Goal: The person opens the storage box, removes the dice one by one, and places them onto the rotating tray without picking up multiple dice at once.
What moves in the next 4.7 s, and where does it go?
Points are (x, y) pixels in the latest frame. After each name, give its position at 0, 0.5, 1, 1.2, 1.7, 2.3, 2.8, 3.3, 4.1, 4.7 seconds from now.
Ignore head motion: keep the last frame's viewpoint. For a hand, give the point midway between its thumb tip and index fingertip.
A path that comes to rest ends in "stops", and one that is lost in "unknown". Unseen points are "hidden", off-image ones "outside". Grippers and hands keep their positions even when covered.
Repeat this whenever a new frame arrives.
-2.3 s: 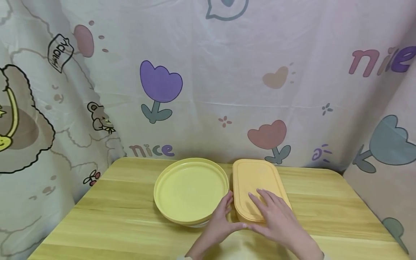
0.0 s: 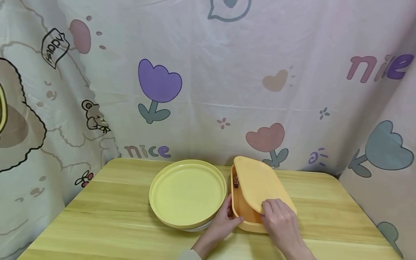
orange rectangular box lid: (264, 186) (279, 173) (298, 178) (304, 182) (315, 186) (303, 199) (301, 200) stops
left hand: (233, 207) (233, 208) (234, 207) (234, 208) (234, 208) (233, 208) (233, 208) (234, 212) (198, 213) (193, 227)
right hand: (263, 210) (288, 201) (316, 199) (324, 200) (336, 205) (315, 220) unknown

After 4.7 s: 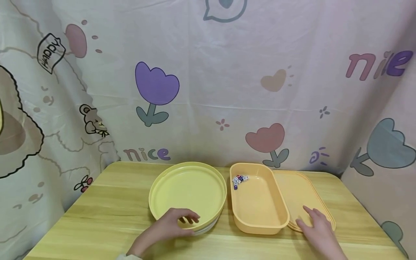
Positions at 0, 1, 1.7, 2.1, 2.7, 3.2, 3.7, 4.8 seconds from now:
dark blue die: (235, 187) (235, 187) (235, 187) (235, 187) (235, 187) (235, 187) (235, 188) (242, 171)
left hand: (193, 230) (186, 235) stops
right hand: (299, 215) (279, 189) (243, 174) (235, 180) (234, 188) (233, 191) (233, 192) (238, 173)

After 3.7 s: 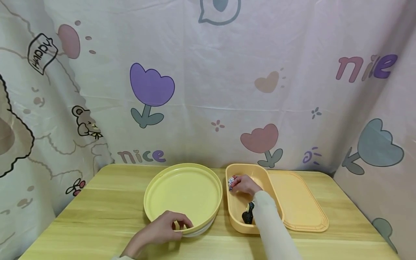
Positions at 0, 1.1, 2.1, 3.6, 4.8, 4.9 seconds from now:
dark blue die: (231, 188) (237, 171) (231, 179) (208, 209) stops
right hand: (228, 192) (233, 174) (226, 182) (204, 195) (211, 180) (215, 174)

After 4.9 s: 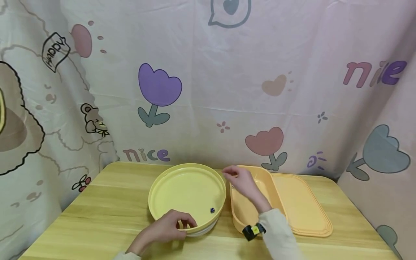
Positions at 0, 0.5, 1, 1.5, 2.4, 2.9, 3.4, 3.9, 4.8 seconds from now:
white die: (246, 180) (246, 180) (246, 180) (246, 180) (247, 182) (246, 180) (239, 166) (234, 165) (228, 180)
right hand: (219, 175) (239, 169) (244, 176) (244, 183) (244, 186) (242, 183) (236, 169) (230, 168) (223, 184)

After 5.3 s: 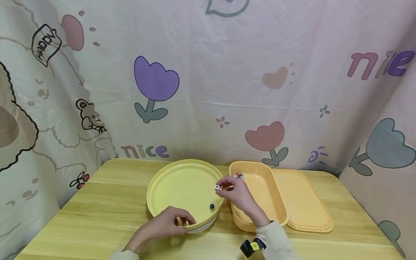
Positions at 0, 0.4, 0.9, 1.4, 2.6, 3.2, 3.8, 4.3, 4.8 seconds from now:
white die: (217, 187) (214, 191) (212, 200) stops
right hand: (212, 191) (209, 194) (213, 192) (213, 190) (233, 170) (239, 170) (240, 180) stops

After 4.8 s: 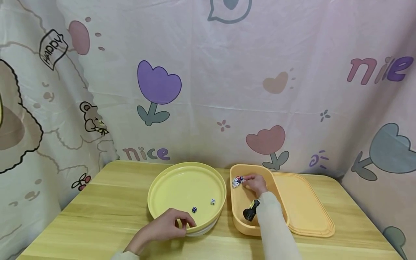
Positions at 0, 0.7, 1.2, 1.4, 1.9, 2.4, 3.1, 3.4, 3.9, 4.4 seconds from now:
white die: (243, 181) (245, 173) (243, 169) (239, 169) (228, 181) (216, 192) (211, 199) (210, 200) (207, 216) (207, 216)
right hand: (241, 184) (241, 175) (239, 170) (235, 172) (223, 185) (211, 196) (207, 202) (205, 202) (206, 201) (203, 201)

